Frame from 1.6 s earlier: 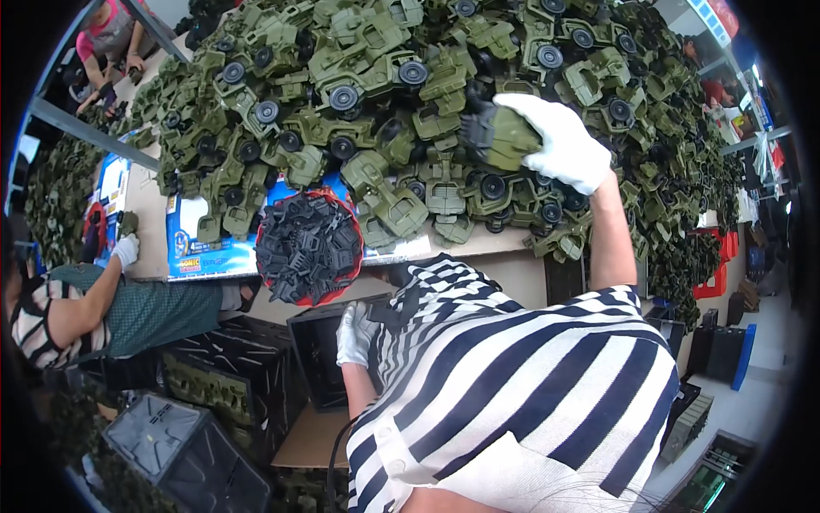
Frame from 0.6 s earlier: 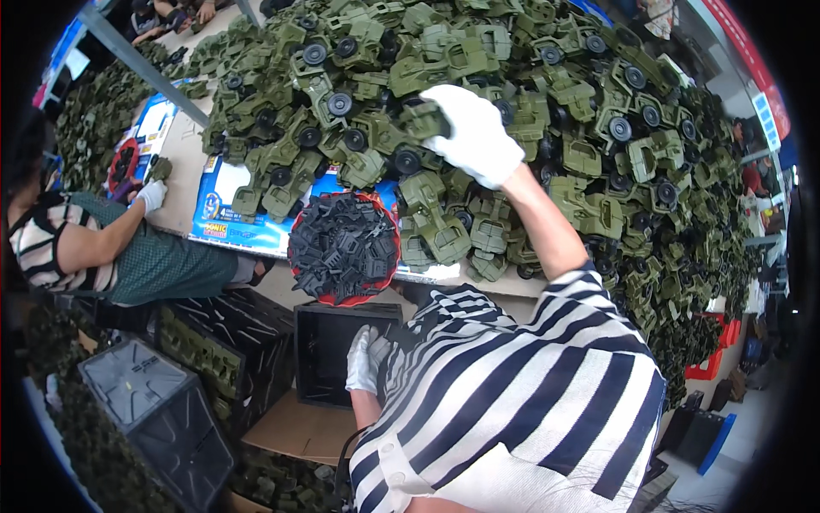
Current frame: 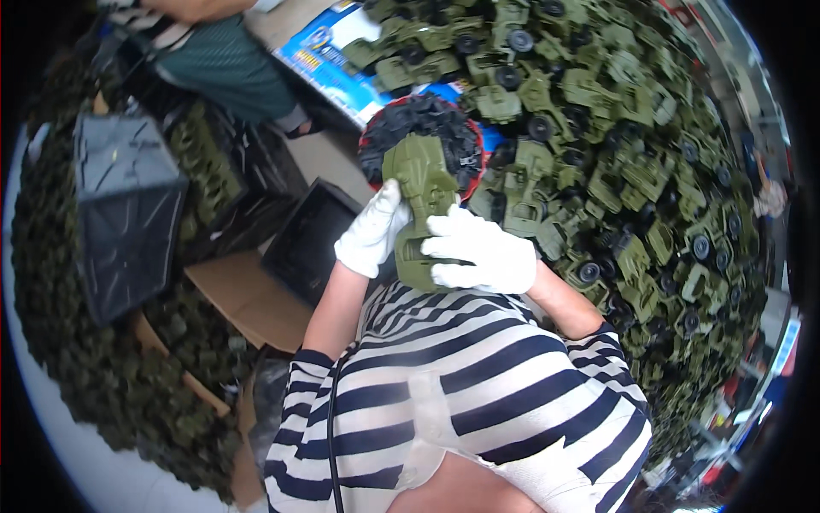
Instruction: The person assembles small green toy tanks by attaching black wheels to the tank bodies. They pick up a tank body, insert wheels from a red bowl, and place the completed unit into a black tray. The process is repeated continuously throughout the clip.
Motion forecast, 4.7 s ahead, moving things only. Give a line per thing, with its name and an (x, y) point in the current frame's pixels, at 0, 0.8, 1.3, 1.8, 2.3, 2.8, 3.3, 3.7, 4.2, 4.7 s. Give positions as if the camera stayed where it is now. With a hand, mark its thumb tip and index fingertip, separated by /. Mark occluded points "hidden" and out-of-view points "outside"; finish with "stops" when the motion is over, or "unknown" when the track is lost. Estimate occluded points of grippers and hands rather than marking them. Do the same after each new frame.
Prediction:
green toy jeep: (424, 209) (365, 265) (372, 255) (392, 259) (381, 269) (390, 265) (391, 265) (398, 264) (398, 277) (334, 270)
black plastic grille piece: hidden hidden (433, 149) (411, 191) (399, 182) (393, 187) (392, 187) (378, 199) (379, 218) hidden
left hand: (393, 187)/(428, 169) (362, 251)/(352, 208) (376, 239)/(362, 199) (398, 271)/(389, 190) (370, 252)/(380, 198) (373, 236)/(384, 216) (377, 238)/(384, 216) (389, 239)/(353, 190) (376, 236)/(373, 212) (293, 249)/(296, 246)
right hand: (457, 282)/(434, 276) (431, 155)/(440, 143) (431, 155)/(430, 133) (412, 185)/(400, 172) (423, 181)/(399, 170) (415, 190)/(393, 179) (410, 186)/(389, 182) (398, 179)/(374, 185) (391, 247)/(384, 207) (437, 163)/(443, 140)

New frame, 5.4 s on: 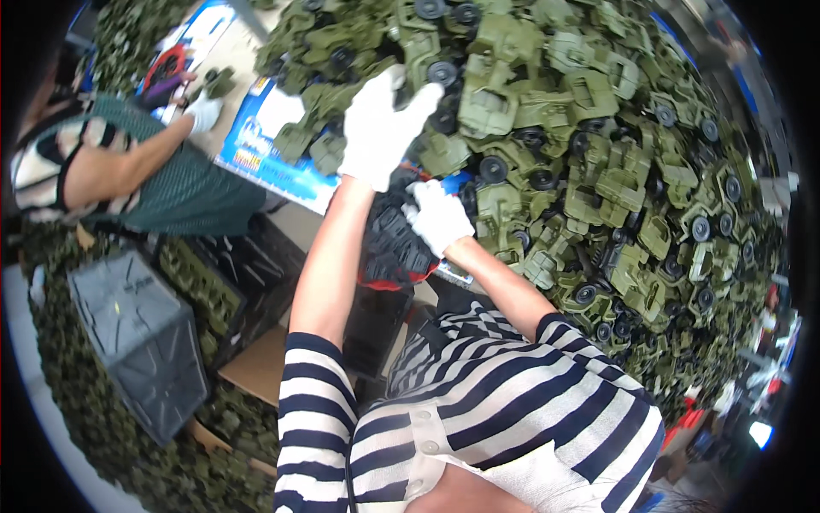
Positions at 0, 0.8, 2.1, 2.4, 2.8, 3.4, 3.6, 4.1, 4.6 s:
green toy jeep: hidden (343, 260) (387, 363) (392, 339) (396, 359) (348, 337) (355, 333) hidden hidden
black plastic grille piece: hidden (415, 206) (372, 287) (357, 283) (351, 312) hidden hidden hidden hidden
left hand: (431, 97)/(393, 75) (374, 253)/(343, 193) (393, 354)/(387, 315) (401, 334)/(355, 292) (382, 362)/(341, 304) (311, 329)/(300, 328) (335, 316)/(318, 319) (388, 84)/(341, 69) (383, 31)/(318, 8)
right hand: (408, 205)/(415, 194) (426, 207)/(419, 186) (397, 293)/(370, 273) (380, 280)/(359, 273) (382, 326)/(354, 293) (380, 247)/(377, 228) (398, 200)/(399, 172) (379, 189)/(381, 189) (386, 188)/(386, 183)

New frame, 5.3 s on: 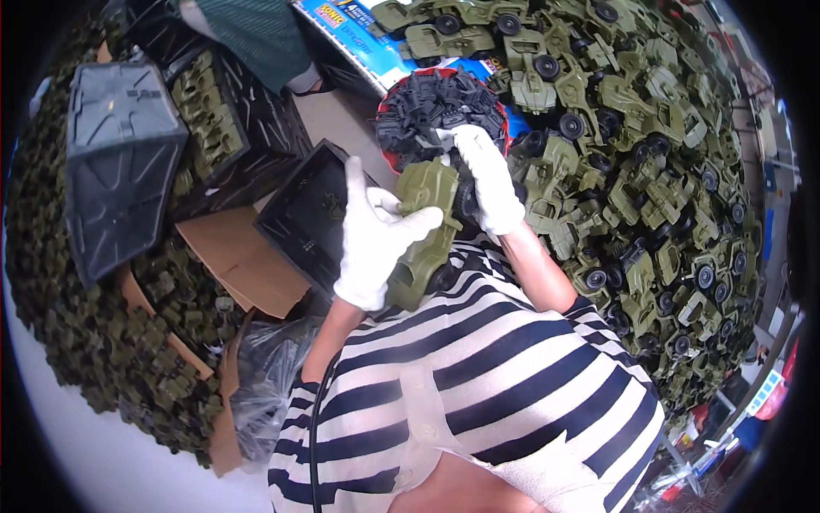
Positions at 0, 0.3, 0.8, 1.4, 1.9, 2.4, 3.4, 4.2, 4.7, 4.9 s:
green toy jeep: (424, 231) (410, 233) (408, 245) (401, 242) (400, 250) (404, 264) (325, 248) (353, 246) hidden hidden
black plastic grille piece: (438, 139) (440, 129) (424, 169) (416, 162) (390, 176) (394, 198) (389, 267) (359, 233) hidden hidden
left hand: (438, 219)/(366, 167) (430, 233)/(403, 165) (431, 248)/(401, 174) (422, 231)/(395, 174) (393, 245)/(379, 164) (399, 244)/(382, 186) (352, 272)/(336, 256) (358, 261)/(338, 240) (378, 120)/(372, 106) (471, 46)/(471, 18)
right hand: (459, 138)/(442, 135) (461, 109)/(442, 116) (446, 174)/(414, 155) (439, 171)/(415, 155) (412, 177)/(390, 165) (404, 246)/(398, 183) (394, 307)/(353, 238) (412, 202)/(410, 183) (437, 173)/(445, 142) (437, 167)/(442, 142)

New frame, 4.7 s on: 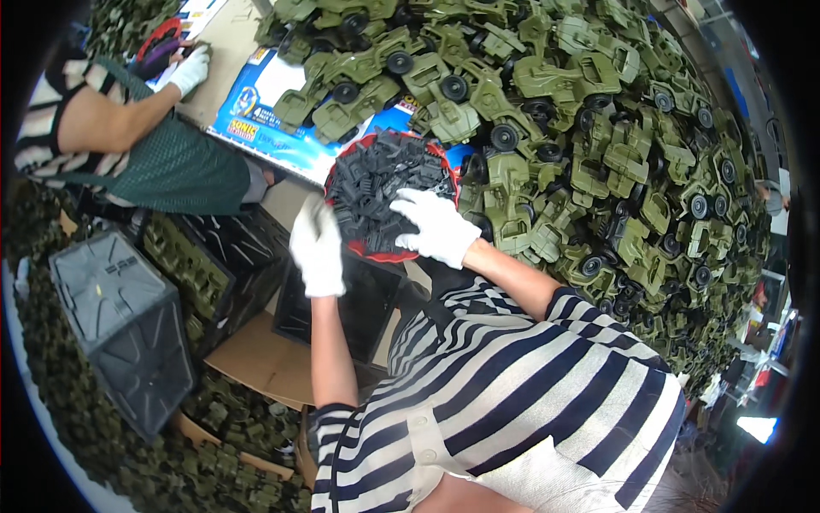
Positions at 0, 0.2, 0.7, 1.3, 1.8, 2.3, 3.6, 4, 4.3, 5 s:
green toy jeep: hidden hidden (335, 43) (348, 305) (383, 310) (398, 309) (412, 327) (345, 314) (353, 303) (353, 303)
black plastic grille piece: hidden hidden hidden hidden (412, 175) (390, 233) (374, 275) hidden hidden hidden
left hand: (328, 214)/(317, 202) (375, 102)/(362, 75) (365, 90)/(363, 58) (324, 297)/(328, 276) (400, 313)/(351, 254) (407, 309)/(390, 253) (404, 334)/(361, 264) (308, 304)/(300, 288) (333, 287)/(311, 287) (375, 113)/(359, 76)
right hand: (403, 239)/(397, 206) (400, 235)/(393, 209) (421, 187)/(431, 155) (398, 305)/(377, 261) (413, 175)/(413, 168) (406, 231)/(380, 220) (398, 301)/(375, 261) (370, 241)/(365, 217) (392, 164)/(392, 145) (404, 171)/(402, 155)

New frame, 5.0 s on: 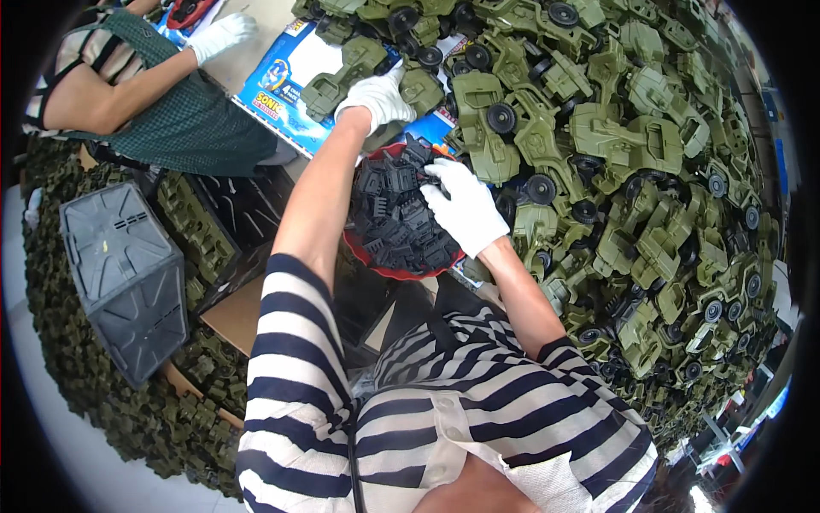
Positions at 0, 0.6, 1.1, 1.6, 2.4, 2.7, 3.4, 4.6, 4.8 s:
green toy jeep: (404, 100) (318, 299) (383, 348) (389, 314) (348, 303) (348, 303) (348, 303) hidden hidden
green toy jeep: (341, 77) hidden hidden hidden hidden hidden hidden (342, 86) (309, 146)
black plastic grille piece: hidden (413, 169) (381, 289) (384, 281) hidden hidden hidden hidden hidden
black plastic grille piece: hidden hidden hidden hidden (410, 221) (410, 221) (383, 284) (448, 228) (451, 195)
left hand: (410, 116)/(400, 69) (308, 298)/(287, 259) (387, 361)/(373, 300) (391, 334)/(378, 285) (384, 324)/(374, 316) (422, 328)/(414, 319) (382, 327)/(381, 315) (361, 84)/(346, 69) (327, 140)/(321, 121)
right hand: (427, 192)/(429, 172) (404, 181)/(411, 163) (401, 316)/(379, 263) (394, 283)/(387, 269) (434, 266)/(435, 266) (425, 225)/(422, 216) (381, 284)/(371, 286) (456, 263)/(455, 213) (464, 215)/(462, 173)

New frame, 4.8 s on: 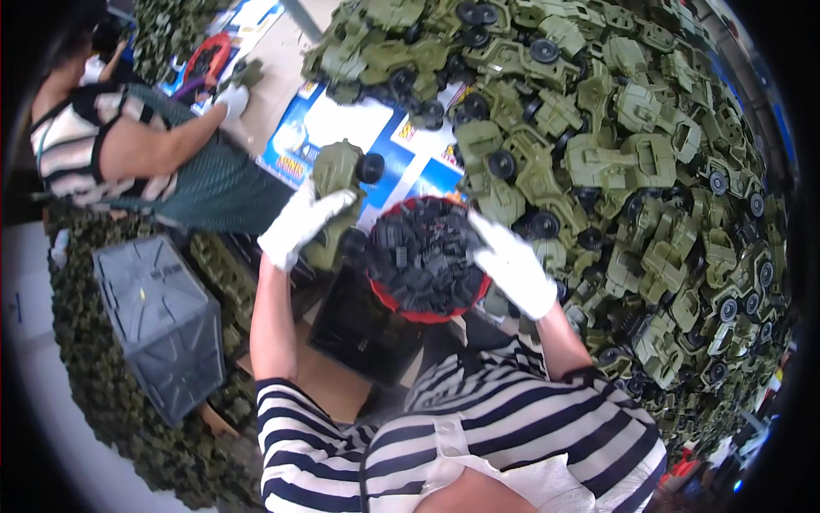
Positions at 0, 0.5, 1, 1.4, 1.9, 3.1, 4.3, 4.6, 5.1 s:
green toy jeep: (333, 205) (406, 386) (421, 368) (411, 401) (389, 378) hidden hidden hidden hidden
green toy jeep: hidden hidden hidden hidden hidden hidden (508, 174) (575, 156) (594, 223)
black plastic grille piece: (466, 239) (402, 294) (401, 306) (387, 339) (363, 319) hidden hidden hidden hidden
black plastic grille piece: hidden hidden hidden hidden hidden hidden (574, 241) (603, 234) (691, 252)
left hand: (349, 198)/(343, 179) (409, 383)/(388, 339) (428, 365)/(387, 330) (397, 394)/(370, 342) (379, 377)/(349, 346) (358, 250)/(351, 240) (527, 179)/(510, 151) (609, 187)/(611, 135) (572, 202)/(607, 213)
right hand: (477, 258)/(474, 218) (417, 321)/(395, 296) (416, 319)/(396, 309) (402, 379)/(379, 332) (367, 353)/(360, 325) (400, 280)/(398, 252) (555, 253)/(595, 222) (582, 246)/(623, 225) (678, 259)/(692, 230)

